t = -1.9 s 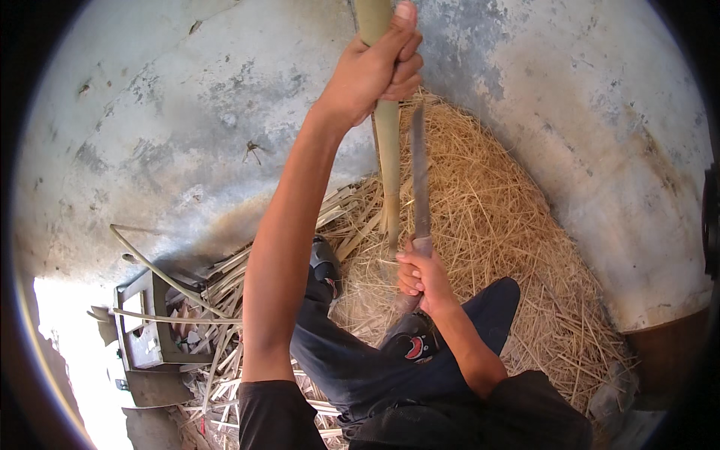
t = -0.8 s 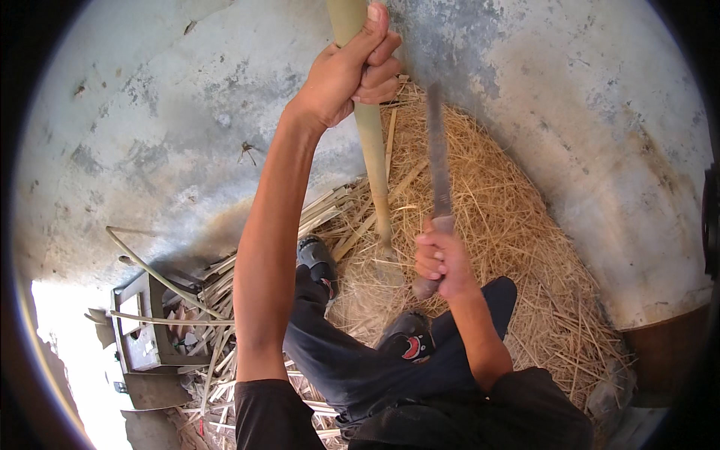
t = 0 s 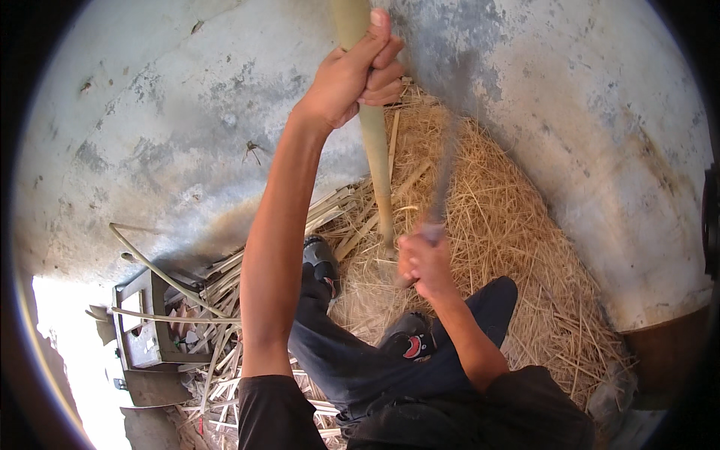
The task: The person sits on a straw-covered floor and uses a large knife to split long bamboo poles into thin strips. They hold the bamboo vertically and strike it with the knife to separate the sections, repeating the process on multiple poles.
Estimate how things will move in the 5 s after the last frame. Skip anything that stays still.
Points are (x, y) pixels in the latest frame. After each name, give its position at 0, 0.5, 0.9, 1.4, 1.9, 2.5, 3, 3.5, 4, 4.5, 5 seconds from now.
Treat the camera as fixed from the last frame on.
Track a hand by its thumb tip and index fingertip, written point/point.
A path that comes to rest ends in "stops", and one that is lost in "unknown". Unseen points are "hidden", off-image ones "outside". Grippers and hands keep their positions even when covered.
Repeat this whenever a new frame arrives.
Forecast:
long split bamboo slat: (374, 129) (385, 130) (377, 127) (373, 129) (317, 177) (309, 339) (323, 358) (340, 367) (346, 359) (343, 352) (363, 334)
large machete knife: (444, 180) (428, 183) (398, 189) (398, 256) (395, 269) (375, 275) (380, 280) (395, 256) (375, 286) (365, 298) (342, 298)
left hand: (383, 9)/(372, 69) (400, 13)/(390, 66) (387, 9)/(375, 68) (369, 9)/(363, 67) (231, 152)/(288, 142) (290, 380)/(277, 377) (365, 346)/(348, 333) (355, 351)/(347, 346) (361, 348)/(348, 347) (340, 378)/(325, 375) (355, 370)/(339, 367)
right hand: (404, 241)/(419, 237) (396, 245)/(410, 240) (381, 246)/(395, 241) (389, 287)/(396, 288) (391, 290)/(394, 289) (390, 305)/(397, 298) (394, 309)/(402, 301) (420, 295)/(426, 283) (413, 319)/(416, 306) (412, 323)/(413, 310) (395, 321)/(402, 308)

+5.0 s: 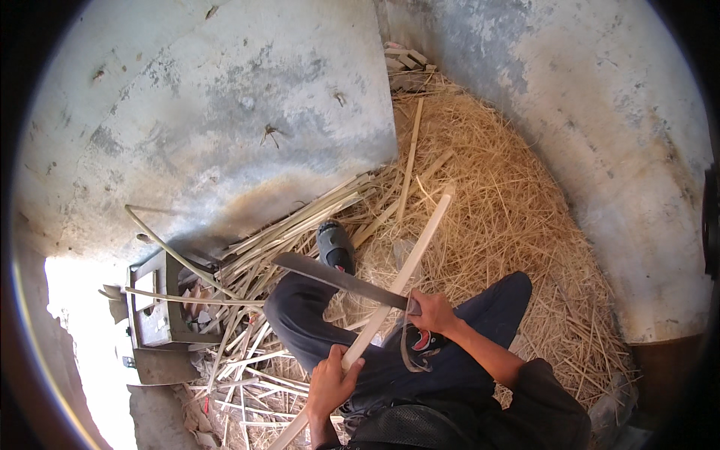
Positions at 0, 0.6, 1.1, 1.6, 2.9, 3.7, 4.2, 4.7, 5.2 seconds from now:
long split bamboo slat: (372, 325) (379, 303) (382, 315) (390, 306) (338, 298) (353, 283) (331, 292) (263, 310) (272, 232)
large machete knife: (354, 286) (418, 205) (483, 179) (484, 190) (495, 173) (470, 197) (455, 216) (450, 242) (417, 258)
left hand: (361, 362)/(346, 357) (351, 358)/(341, 356) (345, 374)/(333, 372) (366, 359)/(352, 353) (302, 374)/(296, 371) (322, 357)/(333, 371) (298, 354)/(299, 354) (267, 320)/(249, 311) (317, 241)/(298, 249)
right hand: (407, 313)/(414, 300) (459, 236)/(463, 229) (483, 217)/(487, 226) (470, 216)/(465, 227) (478, 214)/(463, 217) (445, 258)/(444, 255) (439, 262)/(436, 265) (443, 279)/(442, 286) (412, 290)/(415, 295)

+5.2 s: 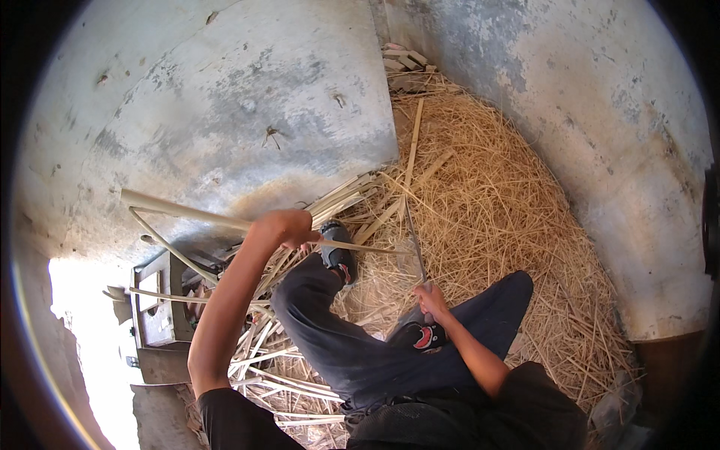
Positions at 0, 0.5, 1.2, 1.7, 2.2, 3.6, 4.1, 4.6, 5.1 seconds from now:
long split bamboo slat: (276, 229) (292, 199) (301, 193) (307, 165) (337, 139) (354, 122) (361, 121) stops
large machete knife: (419, 256) (389, 232) (369, 182) (389, 169) (422, 189) (430, 174) (423, 168) (431, 180) (465, 174)
left hand: (319, 238)/(301, 247) (330, 211)/(313, 232) (345, 224)/(341, 211) (167, 78)/(97, 77) outside/(268, 41) outside/(292, 26) outside/(306, 22) outside/(315, 21) outside/(314, 22)
right hand: (414, 289)/(417, 293) (391, 276)/(395, 282) (364, 236)/(365, 227) (378, 222)/(380, 222) (413, 220)/(400, 222) (439, 196)/(417, 221) (410, 217)/(410, 235) (415, 229)/(424, 246) (440, 216)/(442, 226)

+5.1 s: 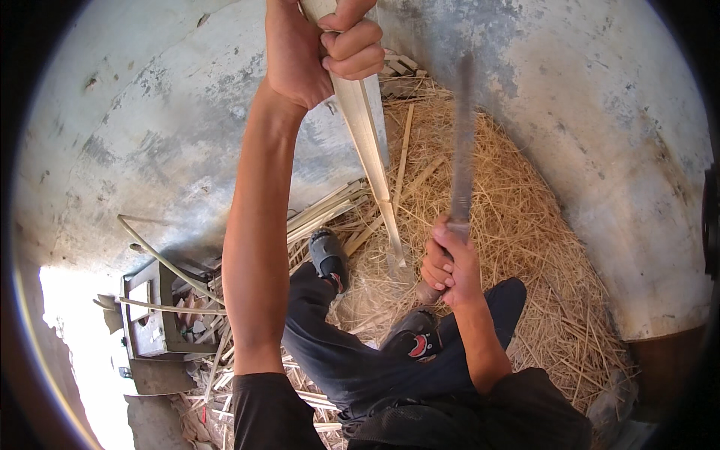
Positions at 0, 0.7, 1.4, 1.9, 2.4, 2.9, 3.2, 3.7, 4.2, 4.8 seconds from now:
long split bamboo slat: (363, 135) (376, 134) (366, 127) (377, 130) (370, 127) (371, 130) (366, 130) (345, 130) (355, 132) (349, 135)
large machete knife: (461, 186) (400, 215) (404, 235) (434, 199) (418, 196) (397, 210) (451, 169) (435, 196) (419, 205) (441, 193)
left hand: outside/(310, 28) outside/(340, 21) outside/(335, 21) outside/(360, 8) outside/(347, 18) outside/(344, 16) outside/(331, 23) outside/(302, 31) outside/(313, 29) outside/(315, 29)
right hand: (436, 229)/(438, 239) (402, 256)/(410, 264) (393, 272)/(401, 276) (392, 243)/(396, 245) (389, 245)/(395, 249) (388, 253)/(398, 256) (418, 235)/(431, 241) (412, 252)/(422, 257) (405, 261)/(418, 268) (406, 260)/(420, 266)

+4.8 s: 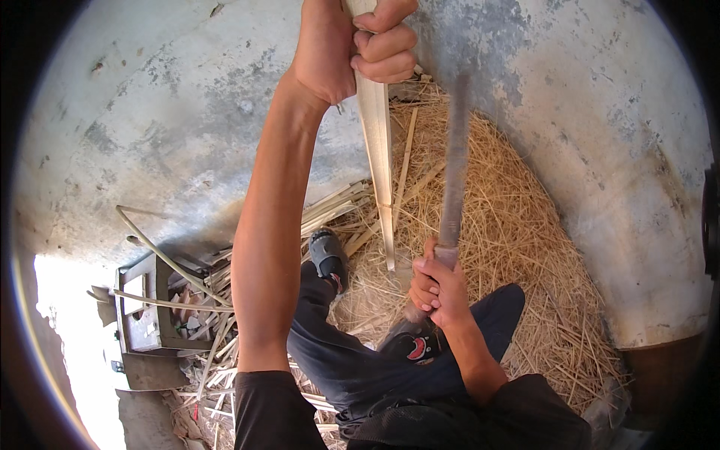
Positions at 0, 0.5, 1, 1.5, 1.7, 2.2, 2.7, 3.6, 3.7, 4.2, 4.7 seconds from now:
long split bamboo slat: (377, 133) (379, 132) (376, 132) (376, 133) (362, 135) (375, 134) (366, 142) (379, 146) (380, 146) (366, 155) (315, 157)
large machete knife: (453, 197) (422, 208) (394, 199) (397, 257) (402, 245) (437, 264) (432, 247) (409, 221) (409, 216) (411, 274) (420, 272)
left hand: outside/(351, 24) outside/(367, 12) outside/(365, 8) outside/(358, 9) outside/(337, 10) outside (365, 113)/(387, 127) (384, 145)/(395, 172) (384, 145)/(396, 173) (369, 149)/(385, 172) (315, 138)/(327, 164)
right hand: (417, 262)/(429, 268) (397, 268)/(409, 270) (374, 252)/(386, 254) (385, 286)/(392, 290) (398, 280)/(403, 286) (434, 286)/(429, 297) (432, 280)/(425, 294) (416, 250)/(404, 272) (412, 247)/(401, 268) (407, 293)/(412, 300) (414, 303)/(417, 306)

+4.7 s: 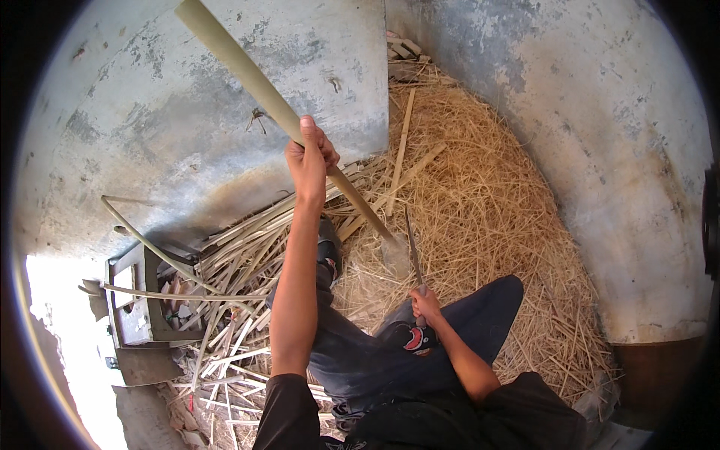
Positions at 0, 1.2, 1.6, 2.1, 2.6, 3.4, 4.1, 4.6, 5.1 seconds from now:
long split bamboo slat: (306, 139) (323, 135) (339, 131) (355, 134) (342, 132) (333, 134) (318, 135) (305, 137) (307, 138)
large machete knife: (415, 259) (406, 262) (411, 267) (397, 222) (392, 239) (406, 251) (402, 264) (401, 261) (405, 258)
left hand: (306, 118)/(319, 147) (322, 114)/(334, 140) (335, 120)/(347, 122) (362, 125)/(370, 139) (349, 124)/(360, 140) (337, 122)/(348, 137) (320, 127)/(333, 135) (309, 130)/(323, 138) (310, 131)/(324, 139)
right hand: (409, 290)/(412, 293) (404, 298)/(407, 301) (405, 296)/(411, 302) (390, 267)/(396, 277) (383, 273)/(388, 279) (398, 291)/(401, 294) (397, 295)/(403, 299) (397, 293)/(401, 296) (402, 299)/(405, 302)

